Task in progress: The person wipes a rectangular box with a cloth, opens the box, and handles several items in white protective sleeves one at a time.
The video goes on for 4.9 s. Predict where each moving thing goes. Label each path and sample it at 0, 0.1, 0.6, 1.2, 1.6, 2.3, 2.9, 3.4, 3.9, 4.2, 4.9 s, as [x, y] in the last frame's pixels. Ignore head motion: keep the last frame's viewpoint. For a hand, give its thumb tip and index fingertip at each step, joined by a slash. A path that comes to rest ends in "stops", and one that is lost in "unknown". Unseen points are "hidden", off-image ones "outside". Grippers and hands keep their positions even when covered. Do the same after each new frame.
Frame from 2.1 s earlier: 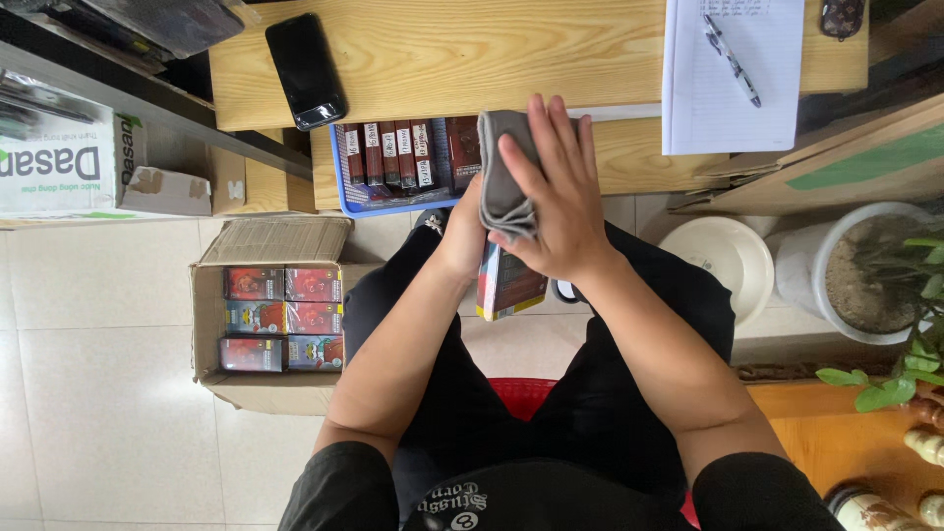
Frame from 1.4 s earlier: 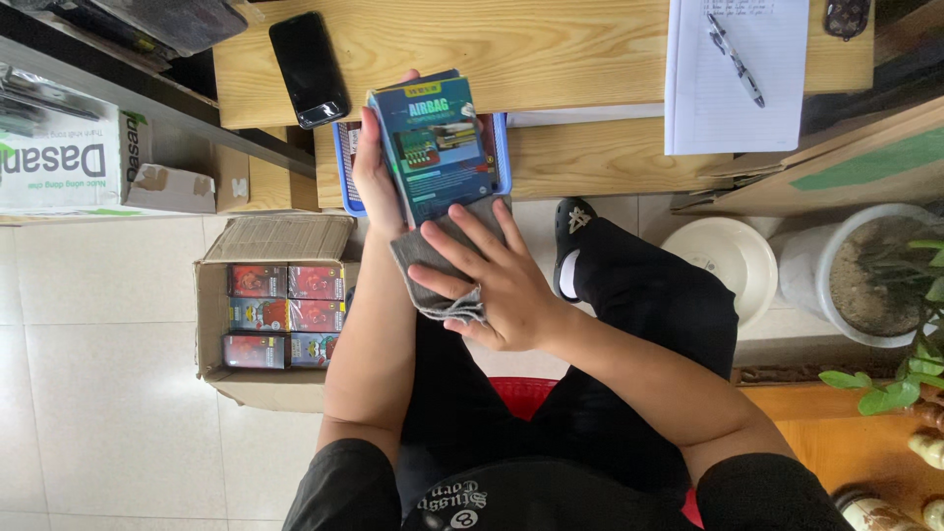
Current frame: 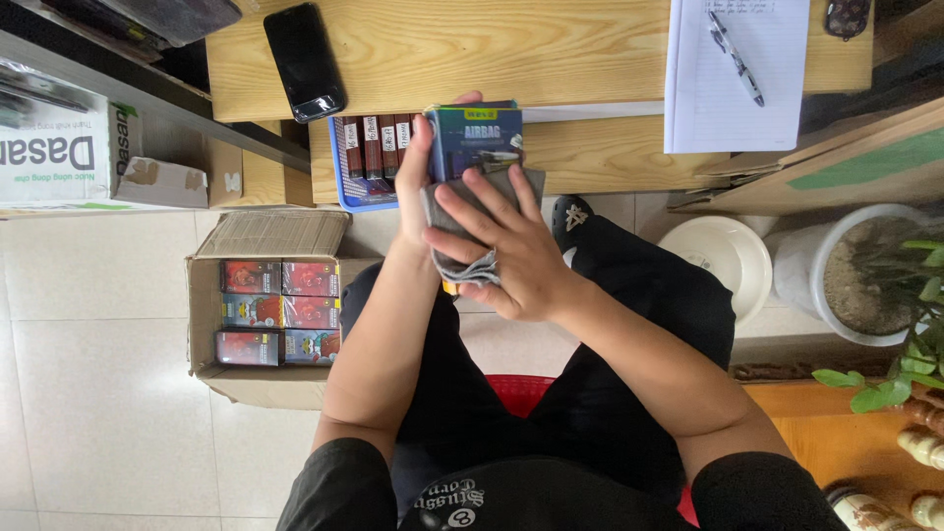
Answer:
blue Airbag box: [476, 170] [462, 165] [403, 152] [406, 148] [456, 172] [394, 138] [497, 232] [513, 205] [508, 233] [511, 225] [520, 218]
gray cloth: [479, 224] [469, 236] [452, 269] [514, 238] [545, 200] [533, 212] [509, 184] [615, 141] [554, 196] [558, 194] [585, 175]
left hand: [421, 127]/[478, 108] [400, 118]/[455, 97] [324, 116]/[386, 85] [298, 170]/[308, 118] [383, 233]/[354, 169] [307, 163]/[299, 100] [462, 153]/[523, 112] [504, 207]/[536, 122] [522, 249]/[513, 153] [522, 258]/[509, 139] [523, 277]/[512, 131]
right hand: [459, 295]/[424, 243] [452, 309]/[415, 261] [459, 342]/[414, 297] [532, 238]/[526, 215] [578, 173]/[533, 152] [553, 221]/[526, 191] [477, 257]/[463, 193] [654, 139]/[637, 107] [596, 264]/[532, 200] [584, 266]/[533, 192] [605, 192]/[559, 157]

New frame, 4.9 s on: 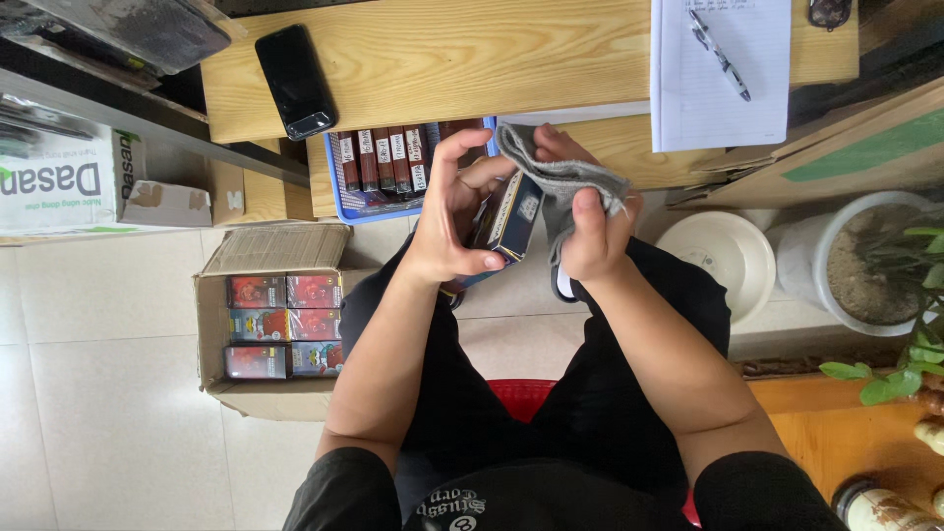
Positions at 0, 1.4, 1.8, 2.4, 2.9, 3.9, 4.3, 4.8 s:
blue Airbag box: [501, 224] [454, 195] [473, 194] [483, 141] [491, 145] [483, 143] [467, 137] [471, 133]
gray cloth: [561, 180] [579, 69] [564, 65] stops
left hand: [506, 283]/[490, 139] [407, 173]/[440, 113] [418, 158]/[453, 128] [526, 186]/[436, 95] [516, 195]/[459, 100] [505, 196]/[460, 92] [504, 178]/[423, 95] [506, 168]/[427, 92]
right hand: [582, 195]/[538, 162] [612, 83]/[618, 95] [546, 123]/[544, 95] [506, 157]/[523, 139] [526, 136]/[529, 144] [532, 150]/[500, 153] [510, 177]/[512, 171] [497, 187]/[493, 178]

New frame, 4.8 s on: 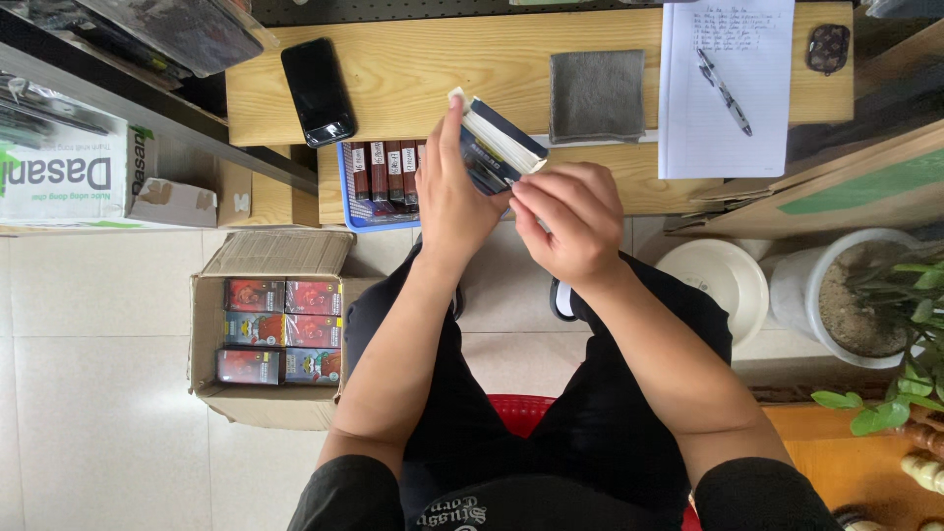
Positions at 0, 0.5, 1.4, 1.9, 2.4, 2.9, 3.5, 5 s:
blue Airbag box: [494, 150] [504, 150] [497, 176] [509, 140] [510, 147] [460, 134] [409, 111] [429, 84]
stack of white sleeves: hidden hidden hidden hidden hidden [552, 154] [584, 107] [579, 125]
left hand: [522, 185]/[453, 110] [517, 194]/[477, 112] [519, 226]/[517, 128] [483, 162]/[409, 115] [501, 168]/[440, 117] [410, 134]/[368, 111] [364, 133]/[322, 128] [424, 143]/[404, 165]
right hand: [520, 202]/[516, 194] [519, 177]/[532, 172] [528, 177]/[542, 175] [571, 146]/[580, 146] [583, 131]/[559, 140] [544, 140]/[547, 146] [623, 103]/[626, 108] [606, 115]/[615, 121]

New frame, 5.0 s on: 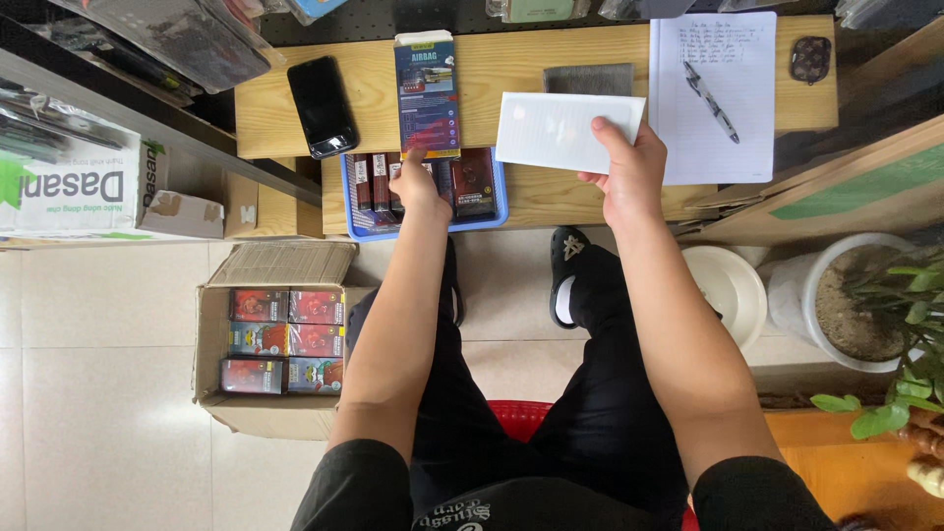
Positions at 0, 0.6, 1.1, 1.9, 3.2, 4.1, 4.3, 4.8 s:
stack of white sleeves: [569, 133] [519, 67] [471, 4] [484, 4] [488, 34] [484, 9] stops
left hand: [423, 154]/[404, 175] [539, 180]/[504, 108] [518, 137]/[470, 88] [489, 117]/[483, 99] [522, 163]/[497, 117] [512, 141]/[492, 112] [509, 148]/[492, 116] [523, 155]/[500, 122]
right hand: [594, 123]/[603, 129] [541, 132]/[548, 108] [524, 116]/[527, 102] [524, 115]/[527, 105] [519, 128]/[524, 110] [516, 133]/[532, 114] [499, 138]/[531, 113] [518, 148]/[532, 128]

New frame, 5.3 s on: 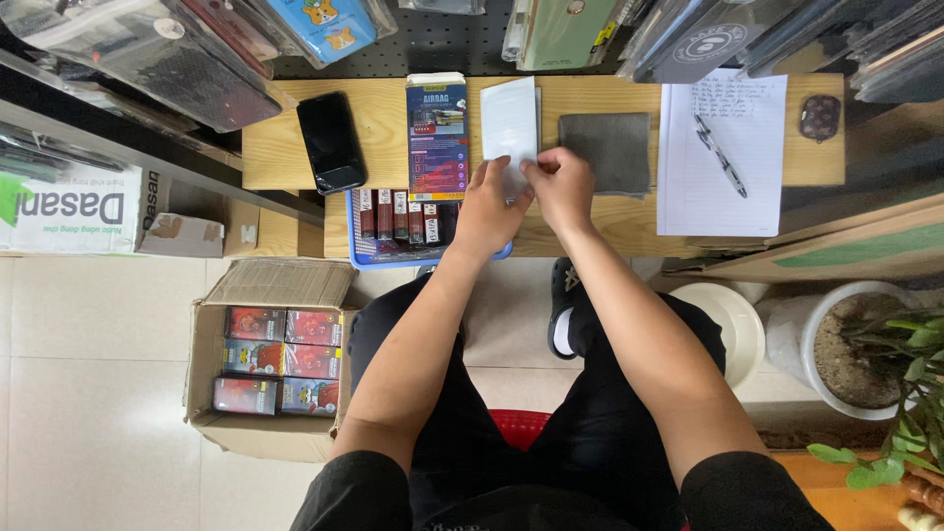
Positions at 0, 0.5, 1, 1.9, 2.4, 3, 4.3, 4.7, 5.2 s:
single white sleeve: [509, 133] [492, 177] [492, 222] [483, 215] [483, 210] [477, 204] [580, 298] [587, 318] [543, 332]
black printed screen protector: hidden hidden hidden [481, 134] [475, 123] [468, 116] [623, 199] [683, 194] [578, 244]
left hand: [530, 199]/[509, 166] [473, 157]/[472, 152] [436, 182]/[530, 173] [430, 197]/[527, 196] [433, 191]/[533, 193] [429, 188]/[525, 187] [559, 262]/[627, 304] [567, 289]/[636, 304] [525, 242]/[610, 274]
right hand: [524, 171]/[537, 167] [519, 210]/[525, 214] [503, 265]/[505, 292] [493, 300]/[498, 298] [486, 291]/[488, 293] [488, 284]/[488, 284] [701, 176]/[617, 143] [774, 169]/[712, 129] [660, 183]/[589, 153]

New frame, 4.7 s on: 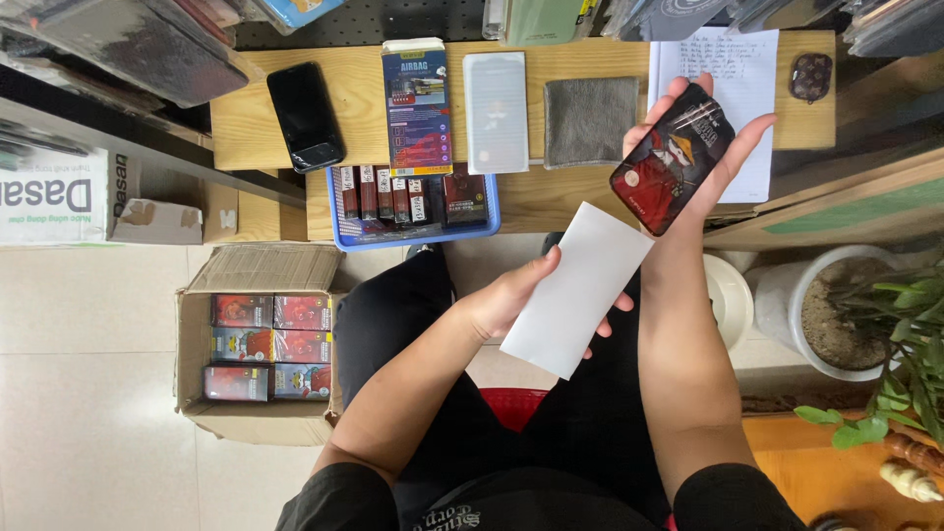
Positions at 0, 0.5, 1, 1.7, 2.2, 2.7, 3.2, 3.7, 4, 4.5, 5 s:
single white sleeve: [577, 291] [533, 306] [499, 243] [473, 220] [413, 172] [449, 187] [462, 201] [426, 177] [474, 189] [450, 182] [417, 174]
black printed screen protector: [673, 159] [566, 215] [536, 242] [515, 221] [459, 192] [489, 205] [503, 209] [471, 190] [509, 215] [490, 200] [458, 188]
left hand: [556, 261]/[626, 274] [512, 215]/[599, 245] [500, 205]/[574, 217] [472, 189]/[535, 191] [411, 157]/[480, 146] [440, 153]/[510, 156] [464, 180]/[529, 176] [421, 154]/[489, 152] [472, 179]/[526, 179] [450, 160]/[516, 160] [411, 157]/[491, 158]
right hand: [766, 130]/[703, 89] [649, 148]/[576, 119] [588, 160]/[540, 142] [544, 232]/[516, 164] [484, 320]/[444, 263] [510, 269]/[477, 215] [547, 225]/[546, 157] [479, 312]/[441, 260] [530, 243]/[498, 186] [505, 297]/[474, 227] [467, 334]/[428, 289]

